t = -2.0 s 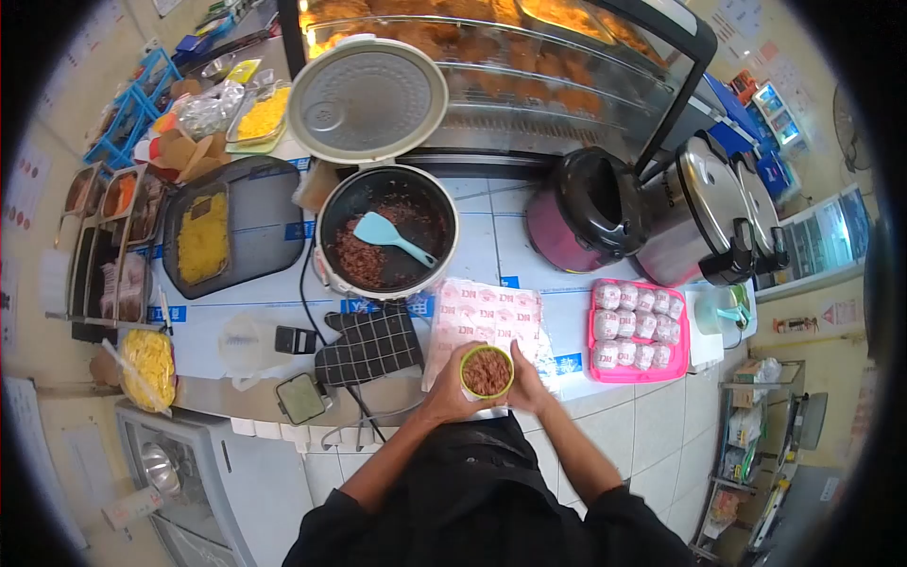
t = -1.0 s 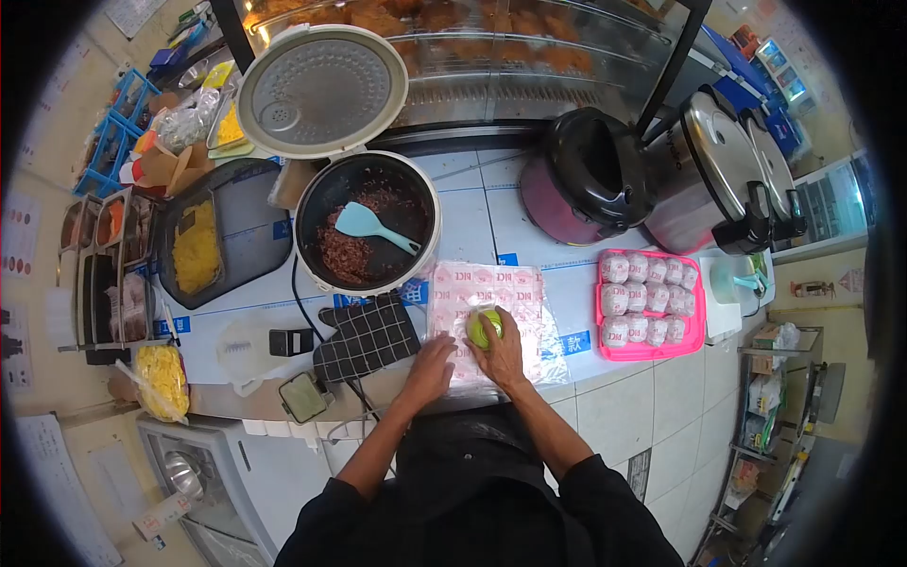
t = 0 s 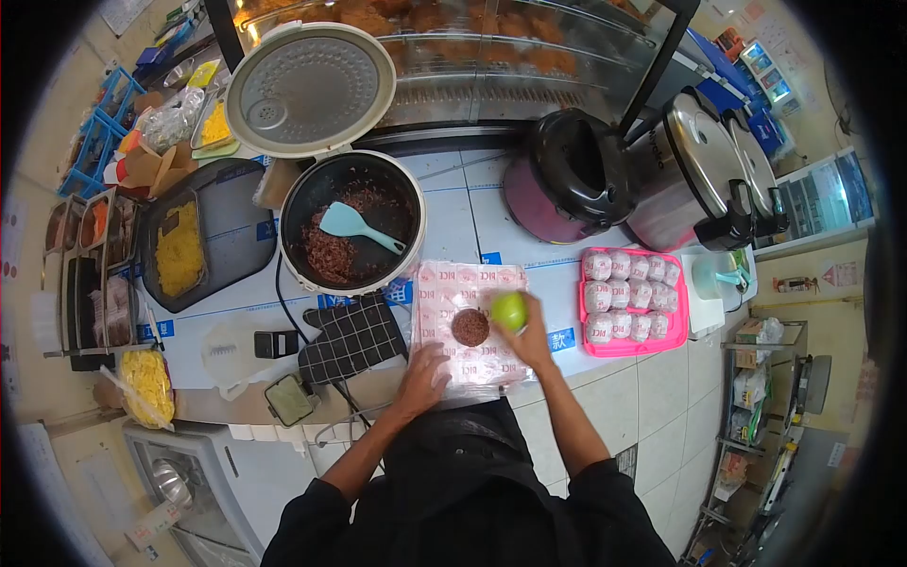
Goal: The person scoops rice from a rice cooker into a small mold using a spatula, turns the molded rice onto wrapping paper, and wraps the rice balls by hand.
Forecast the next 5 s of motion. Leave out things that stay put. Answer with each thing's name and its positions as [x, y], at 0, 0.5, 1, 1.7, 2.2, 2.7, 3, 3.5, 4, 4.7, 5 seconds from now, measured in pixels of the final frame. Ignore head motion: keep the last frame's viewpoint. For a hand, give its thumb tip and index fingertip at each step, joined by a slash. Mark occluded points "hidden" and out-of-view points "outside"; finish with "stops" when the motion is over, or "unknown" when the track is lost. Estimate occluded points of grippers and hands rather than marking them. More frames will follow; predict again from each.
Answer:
small green rice mold cup: [509, 312] [468, 327] [471, 325] [490, 315] [516, 313] [457, 338] [380, 345] [363, 347] [355, 337] [301, 264] [306, 247]
light blue rice spatula: [357, 227] [357, 227] [357, 227] [357, 227] [357, 227] [357, 227] [355, 227] [388, 193] [369, 217] [384, 210] [392, 188]
molded portion of red rice: [471, 327] hidden hidden hidden [515, 312] [454, 339] [376, 346] [359, 347] [350, 336] [295, 265] [301, 248]
pink-printed wrapping paper sheet: [471, 323] [469, 321] [474, 319] [490, 312] [473, 317] [467, 325] stops
left hand: [453, 384]/[450, 362] [454, 349]/[429, 320] [447, 339]/[447, 330] [470, 308]/[490, 306] [443, 322]/[456, 320] [479, 375]/[429, 310] [419, 362]/[357, 320] [400, 361]/[338, 327] [391, 355]/[338, 313] [339, 277]/[276, 240] [345, 259]/[277, 222]
right hand: [494, 325]/[519, 292] [456, 347]/[468, 309] [461, 343]/[477, 304] [493, 311]/[495, 297] [534, 300]/[510, 292] [472, 307]/[445, 315] [369, 250]/[376, 251] [366, 215]/[358, 188] [347, 226]/[340, 207] [378, 232]/[341, 218] [372, 208]/[350, 187]

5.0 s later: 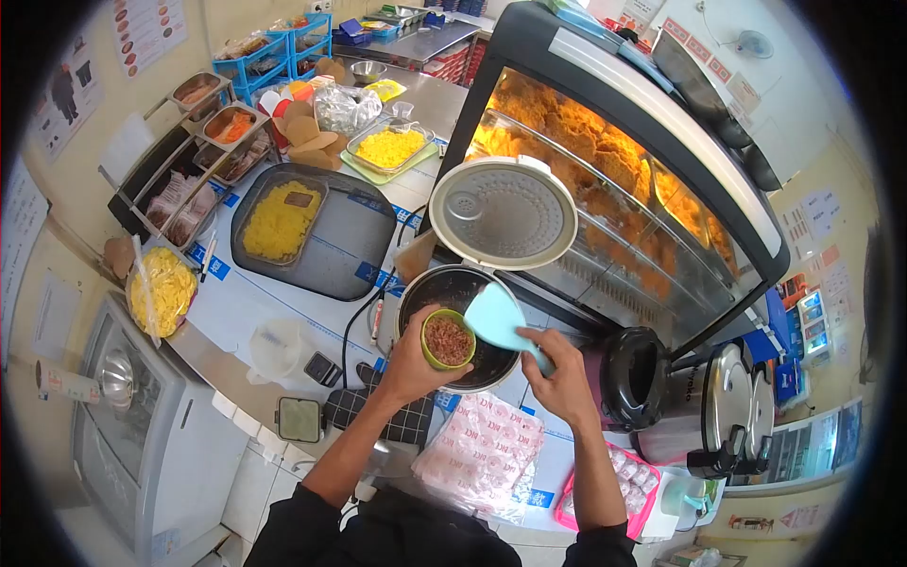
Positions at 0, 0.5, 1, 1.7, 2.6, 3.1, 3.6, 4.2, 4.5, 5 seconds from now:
small green rice mold cup: [448, 340] [448, 348] [454, 363] [455, 383] [481, 390] [486, 390] [481, 384] [497, 402] [490, 417] [492, 447]
light blue rice spatula: [507, 326] [475, 360] [523, 368] [488, 404] [508, 394] [509, 390] [505, 388] [525, 423] [539, 434] [521, 467]
molded portion of red rice: [448, 340] [441, 341] [456, 363] [457, 376] [473, 396] [483, 407] [483, 387] [498, 404] [490, 417] [495, 436]
left hand: [470, 368]/[437, 305] [466, 380]/[441, 317] [464, 402]/[465, 332] [456, 434]/[485, 368] [503, 432]/[489, 352] [508, 415]/[485, 358] [505, 395]/[474, 354] [508, 406]/[497, 380] [505, 454]/[494, 380] [479, 493]/[519, 439]
right hand: [525, 353]/[521, 330] [495, 380]/[488, 364] [547, 397]/[536, 375] [519, 431]/[502, 419] [531, 422]/[519, 402] [535, 413]/[528, 400] [526, 413]/[517, 409] [539, 433]/[532, 435] [548, 466]/[546, 450] [544, 496]/[534, 482]

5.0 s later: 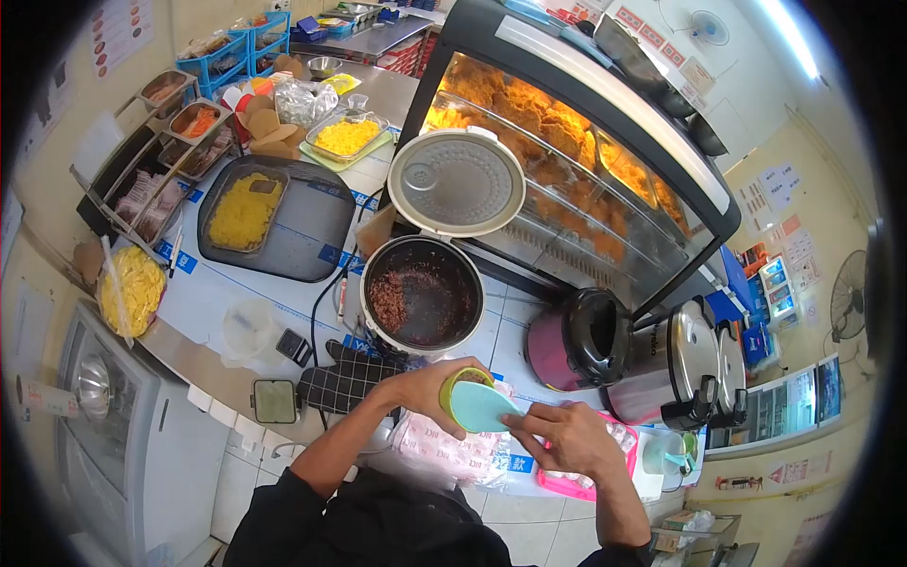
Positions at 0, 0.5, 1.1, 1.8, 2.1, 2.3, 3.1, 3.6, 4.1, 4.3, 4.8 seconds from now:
small green rice mold cup: [465, 393] [472, 394] [466, 382] [468, 387] [458, 395] [456, 405] [455, 455] [491, 424] [473, 421] [523, 426] [531, 430]
light blue rice spatula: [496, 412] [496, 405] [503, 390] [494, 393] [491, 396] [486, 319] [423, 306] stops
molded portion of red rice: [466, 381] [463, 381] [460, 380] [451, 389] [448, 393] [453, 404] [451, 458] [455, 438] [458, 420] stops
left hand: [458, 440]/[490, 383] [480, 435]/[488, 368] [495, 413]/[472, 349] [482, 411]/[468, 355] [477, 423]/[462, 362] [474, 438]/[458, 377] [466, 482]/[465, 424] [447, 465]/[437, 416] [430, 447]/[424, 416] [427, 462]/[438, 436] [436, 460]/[437, 456]
right hand: [523, 433]/[510, 419] [514, 429]/[508, 413] [520, 411]/[521, 396] [512, 411]/[510, 398] [511, 412]/[508, 397] [503, 343]/[497, 322] [491, 431]/[451, 437] [488, 421]/[500, 409] [460, 427]/[478, 407] [512, 425]/[538, 414] [480, 460]/[486, 449]

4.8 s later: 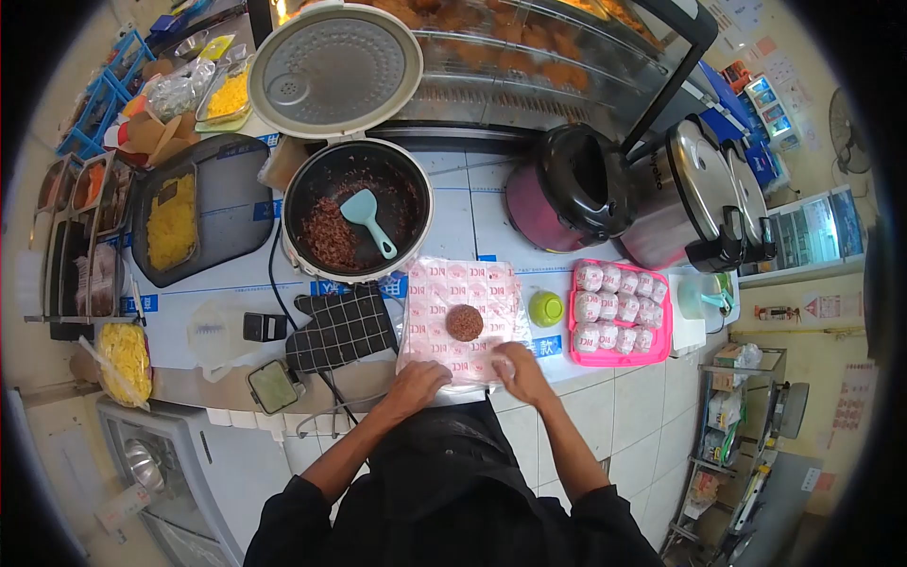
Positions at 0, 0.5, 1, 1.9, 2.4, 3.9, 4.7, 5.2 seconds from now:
pink-printed wrapping paper sheet: [461, 320] [461, 320] [461, 320] [462, 322] [464, 320] [467, 312] [464, 304] [466, 303]
left hand: [447, 383]/[447, 378] [444, 402]/[440, 396] [440, 380]/[446, 373] [430, 376]/[440, 369] [431, 360]/[427, 359] [460, 333]/[456, 324] [456, 311]/[451, 309] [455, 312]/[450, 307]
right hand: [497, 364]/[499, 349] [502, 384]/[502, 382] [500, 390]/[500, 387] [498, 390]/[500, 387] [494, 377]/[495, 377] [496, 330]/[497, 331] [493, 280]/[497, 266] [512, 273]/[515, 270]

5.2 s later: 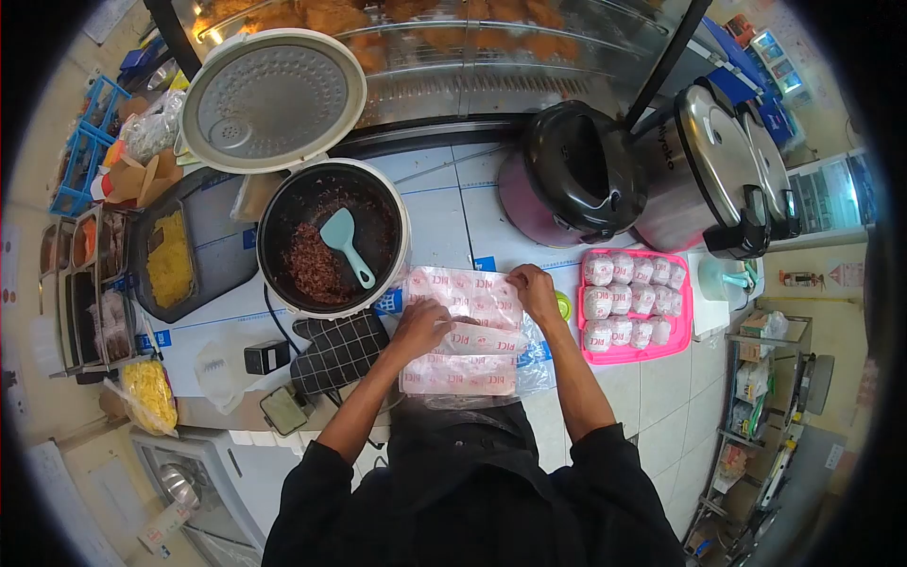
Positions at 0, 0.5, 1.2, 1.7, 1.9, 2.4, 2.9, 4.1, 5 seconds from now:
molded portion of red rice: [462, 322] hidden hidden [469, 341] stops
pink-printed wrapping paper sheet: [463, 313] [461, 313] [469, 314] [467, 322] [472, 328] [470, 338] [471, 340] [474, 342] [477, 344]
left hand: [451, 326]/[445, 322] [452, 327]/[449, 323] [455, 327]/[450, 320] [481, 314]/[480, 295] [495, 313]/[501, 296] [502, 322]/[507, 303] [496, 304]/[496, 299] [496, 315]/[503, 308] [490, 315]/[504, 305]
right hand: [510, 278]/[514, 274] [511, 303]/[514, 297] [517, 295]/[517, 287] [504, 313]/[510, 295] [511, 321]/[509, 299] [507, 315]/[522, 305] [511, 312]/[519, 302] [506, 316]/[513, 306] [506, 317]/[504, 309]

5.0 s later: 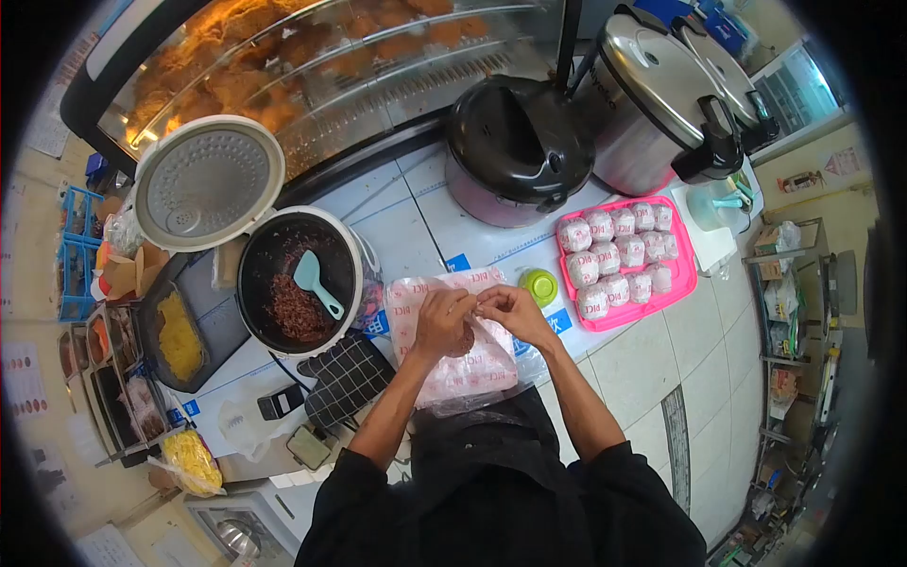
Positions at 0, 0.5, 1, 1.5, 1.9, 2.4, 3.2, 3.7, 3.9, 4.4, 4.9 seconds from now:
left hand: [464, 313]/[473, 300] [467, 312]/[474, 300] [467, 341]/[469, 332] [457, 340]/[457, 324] [432, 346]/[438, 341] [428, 347]/[433, 340] [433, 365]/[437, 353] [431, 362]/[435, 357] stops
right hand: [479, 311]/[477, 304] [477, 303]/[474, 296] [499, 311]/[486, 288] [490, 335]/[487, 330] [505, 342]/[502, 333] [495, 394]/[486, 382] [499, 346]/[500, 346] stops

